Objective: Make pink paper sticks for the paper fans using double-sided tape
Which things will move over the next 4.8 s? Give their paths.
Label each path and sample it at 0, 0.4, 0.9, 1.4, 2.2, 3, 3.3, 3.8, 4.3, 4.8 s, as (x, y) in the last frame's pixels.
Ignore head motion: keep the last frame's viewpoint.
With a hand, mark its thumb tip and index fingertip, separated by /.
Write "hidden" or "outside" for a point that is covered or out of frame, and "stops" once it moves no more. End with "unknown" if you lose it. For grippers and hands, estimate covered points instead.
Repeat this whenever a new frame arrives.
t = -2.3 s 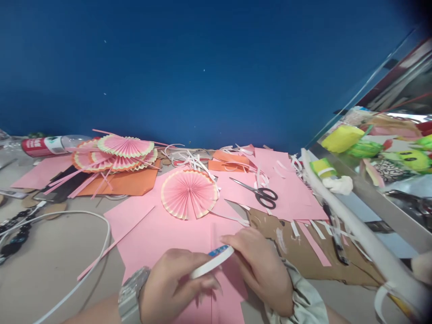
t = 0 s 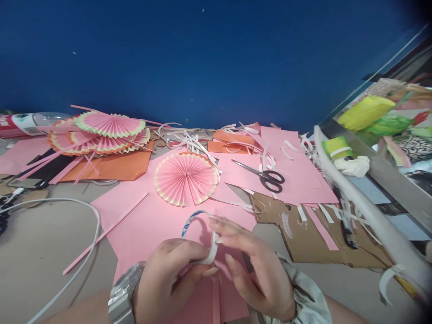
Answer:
roll of double-sided tape: (200, 238) (200, 235) (200, 235) (196, 231) (209, 235) (236, 255) (297, 189) (284, 214) (231, 228) (259, 203)
folded pink paper stick: (215, 277) (215, 277) (215, 277) (215, 277) (215, 277) (215, 277) (215, 261) (229, 266) (211, 266) (214, 256)
left hand: (212, 263)/(208, 269) (213, 259)/(208, 265) (213, 261)/(211, 265) (209, 260)/(208, 259) (197, 264)/(211, 265) (242, 235)/(246, 231) (229, 303)/(213, 292) (206, 273)/(203, 272) (208, 262)/(214, 251) (208, 253)/(206, 262)
right hand: (229, 258)/(213, 240) (229, 258)/(216, 247) (231, 265)/(225, 254) (228, 272)/(214, 260) unknown

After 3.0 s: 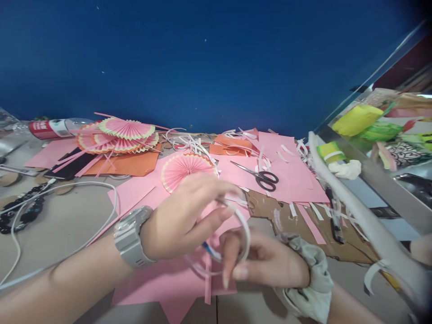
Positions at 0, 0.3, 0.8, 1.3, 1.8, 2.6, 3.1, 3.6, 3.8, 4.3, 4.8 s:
roll of double-sided tape: (226, 233) (280, 183) (268, 203) (226, 217) (251, 196) (253, 199) (250, 203) stops
folded pink paper stick: (208, 259) (211, 244) (223, 249) (207, 247) (209, 238) (209, 240) (202, 239) (201, 249) (204, 250) stops
left hand: (225, 207)/(229, 205) (221, 277)/(208, 268) (203, 253)/(200, 252) (205, 244)/(210, 235) (204, 234)/(202, 243) (203, 232)/(203, 244) (194, 219)/(200, 237) (179, 306)/(192, 252) (194, 313)/(197, 255) (197, 312)/(198, 259) (187, 305)/(192, 255)
right hand: (234, 276)/(230, 288) (302, 183)/(292, 201) (294, 206)/(283, 225) (237, 209)/(233, 227) (249, 201)/(242, 208) (270, 212)/(273, 216) (208, 228)/(210, 236) (198, 243)/(202, 250) (197, 243)/(205, 254) (196, 246)/(204, 255) (200, 242)/(205, 251)

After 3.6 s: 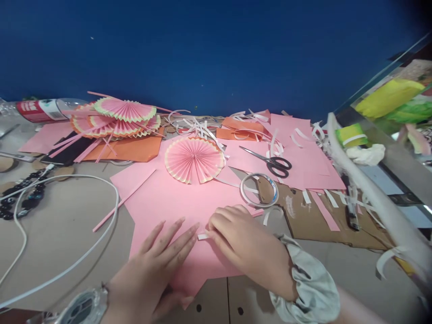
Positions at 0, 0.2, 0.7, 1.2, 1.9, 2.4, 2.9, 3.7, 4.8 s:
left hand: (190, 288)/(201, 238) (205, 295)/(206, 241) (208, 294)/(206, 244) (198, 287)/(201, 241) (195, 283)/(203, 244) (203, 291)/(203, 244) (201, 293)/(204, 250) (202, 289)/(202, 250) (201, 289)/(202, 249)

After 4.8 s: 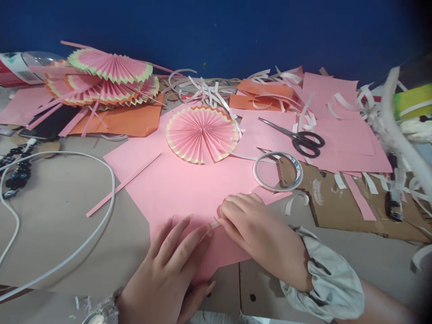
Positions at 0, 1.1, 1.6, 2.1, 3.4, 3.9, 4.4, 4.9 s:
left hand: (211, 276)/(211, 236) (211, 277)/(212, 235) (205, 273)/(214, 227) (225, 298)/(218, 225) (209, 279)/(208, 221) (220, 280)/(218, 219) (225, 280)/(217, 217) (225, 278)/(216, 216)
right hand: (221, 216)/(226, 225) (222, 215)/(224, 224) (222, 214)/(225, 225) (223, 216)/(224, 223) (244, 213)/(232, 203) (252, 206)/(253, 207) (242, 201)/(255, 207) (243, 201)/(254, 206)

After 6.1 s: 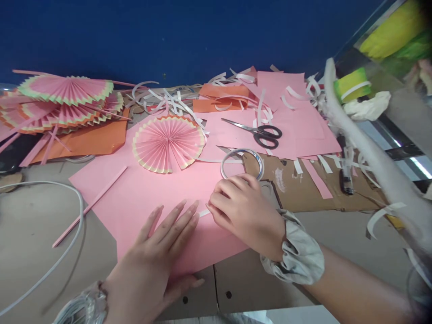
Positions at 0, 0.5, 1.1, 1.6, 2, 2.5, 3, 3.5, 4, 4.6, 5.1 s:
roll of double-sided tape: (242, 166) (242, 166) (242, 166) (237, 168) (228, 172) (223, 173) stops
folded pink paper stick: (201, 215) (200, 214) (199, 214) (188, 217) (182, 218) (182, 209) (180, 210) (180, 208) (181, 208) (180, 209) (174, 210)
left hand: (199, 274)/(200, 217) (198, 267)/(199, 213) (208, 276)/(203, 217) (187, 273)/(188, 223) (174, 266)/(179, 223) (192, 263)/(183, 208) (193, 261)/(183, 207) (192, 263)/(183, 207) (192, 262)/(184, 207) (207, 257)/(207, 199) (177, 264)/(166, 209)
right hand: (213, 202)/(216, 205) (214, 202)/(217, 205) (221, 201)/(223, 207) (247, 170)/(231, 158) (211, 197)/(205, 195) (212, 193)/(215, 192) stops

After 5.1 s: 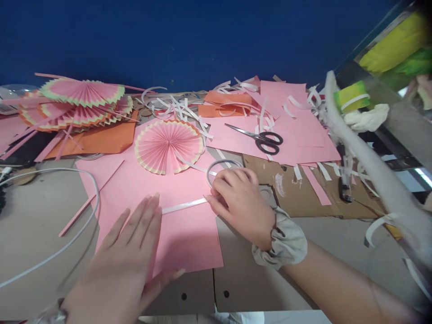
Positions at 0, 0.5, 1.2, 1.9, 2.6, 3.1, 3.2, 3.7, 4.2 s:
roll of double-sided tape: (226, 176) (226, 176) (217, 179) (231, 176) (223, 176) (220, 171) (220, 171) (218, 174) (216, 169)
black-handled scissors: (260, 138) (260, 138) (260, 138) (260, 138) (260, 138) (258, 136) (260, 136) (266, 141) (268, 215)
folded pink paper stick: (177, 209) (174, 204) (178, 210) (193, 216) (190, 227) (178, 232) (177, 233) (172, 230) (176, 228)
left hand: (177, 260)/(170, 207) (191, 256)/(194, 208) (200, 204)/(195, 199) (216, 199)/(223, 212) (213, 191)/(218, 212) (207, 191)/(215, 204) (207, 191)/(216, 205) (207, 189)/(214, 208) (205, 188)/(210, 211)
right hand: (211, 194)/(216, 196) (225, 190)/(220, 189) (216, 198)/(223, 196) (223, 188)/(233, 191) (227, 183)/(225, 180) (278, 141)/(272, 136) (272, 143)/(269, 138) (269, 148)/(267, 144) (280, 239)/(259, 231)

